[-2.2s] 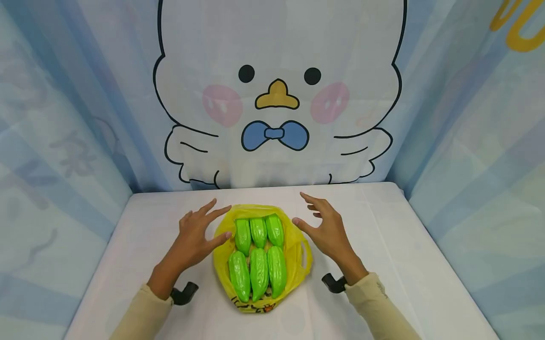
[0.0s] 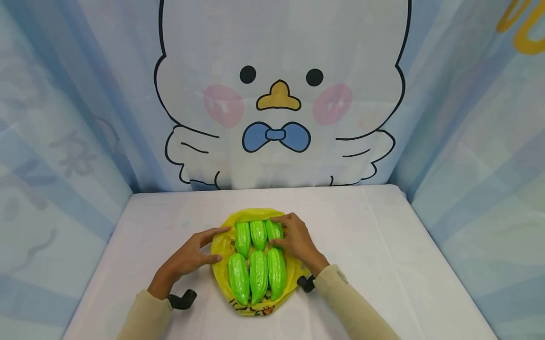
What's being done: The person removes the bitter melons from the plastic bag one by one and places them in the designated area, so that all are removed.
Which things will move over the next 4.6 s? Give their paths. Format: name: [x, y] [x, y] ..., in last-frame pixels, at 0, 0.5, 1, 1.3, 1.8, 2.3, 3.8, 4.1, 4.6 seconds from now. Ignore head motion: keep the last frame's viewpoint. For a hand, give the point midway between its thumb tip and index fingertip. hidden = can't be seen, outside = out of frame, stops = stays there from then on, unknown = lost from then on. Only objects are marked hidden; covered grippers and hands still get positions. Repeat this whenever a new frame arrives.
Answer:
green bitter melon: [275, 232] [276, 233] [276, 233] [277, 233] [286, 227] hidden [318, 231] stops
right hand: [273, 229] [275, 228] [277, 230] [279, 230] [288, 224] unknown

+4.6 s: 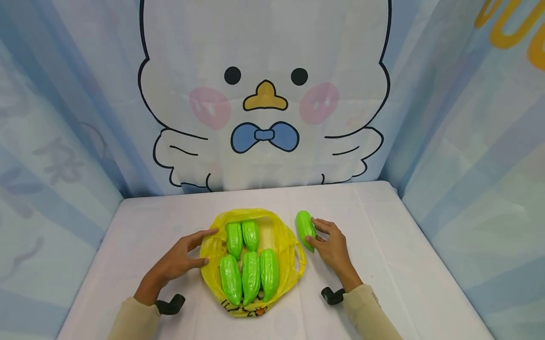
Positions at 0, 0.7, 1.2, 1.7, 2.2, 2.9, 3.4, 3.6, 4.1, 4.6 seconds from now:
right hand: [310, 227] [306, 221] [292, 220] [277, 223] [265, 228] [254, 234] [249, 235] stops

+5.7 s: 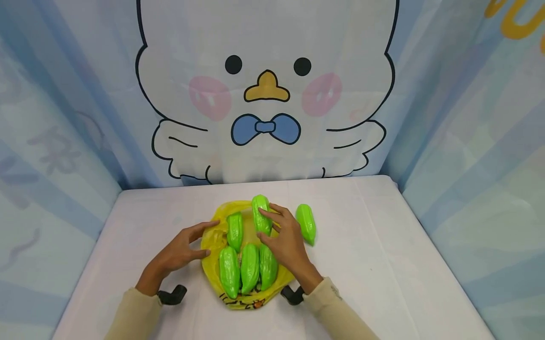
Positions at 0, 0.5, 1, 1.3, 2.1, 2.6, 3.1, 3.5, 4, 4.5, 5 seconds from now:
green bitter melon: [261, 216] [278, 214] [295, 213] [303, 214] [322, 215] [326, 220] stops
right hand: [260, 220] [276, 216] [292, 215] [302, 215] [321, 215] [326, 218] [329, 221] [330, 221] [330, 217] [317, 214] [300, 214]

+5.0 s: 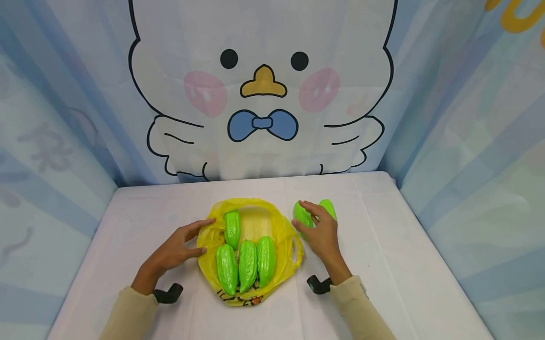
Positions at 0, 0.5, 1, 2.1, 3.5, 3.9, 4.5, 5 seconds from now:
right hand: [298, 211] [279, 213] [263, 216] [239, 224] [229, 226] [231, 225] stops

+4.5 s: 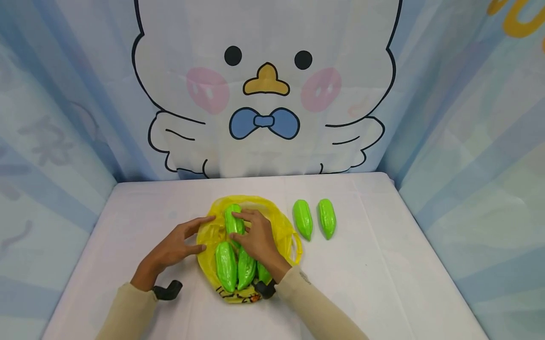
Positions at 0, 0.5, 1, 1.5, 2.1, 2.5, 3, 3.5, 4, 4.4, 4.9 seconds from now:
green bitter melon: [234, 224] [236, 223] [241, 223] [249, 222] [263, 218] [268, 217] [276, 216] [285, 215] [296, 213] [307, 211] [318, 210]
right hand: [233, 222] [235, 223] [241, 222] [250, 222] [263, 217] [269, 216] [277, 215] [285, 214] [297, 211] [308, 209] [319, 208]

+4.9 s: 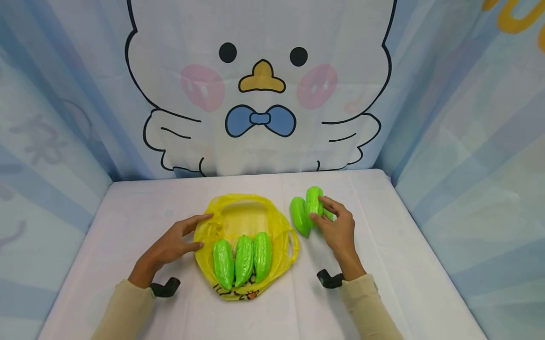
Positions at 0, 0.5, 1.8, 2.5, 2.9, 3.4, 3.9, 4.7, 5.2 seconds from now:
green bitter melon: [314, 207] [325, 205] [345, 211] [348, 214] [347, 213] stops
right hand: [316, 205] [327, 203] [347, 209] [350, 211] [350, 210] [350, 209] [338, 210] [305, 225] [288, 234]

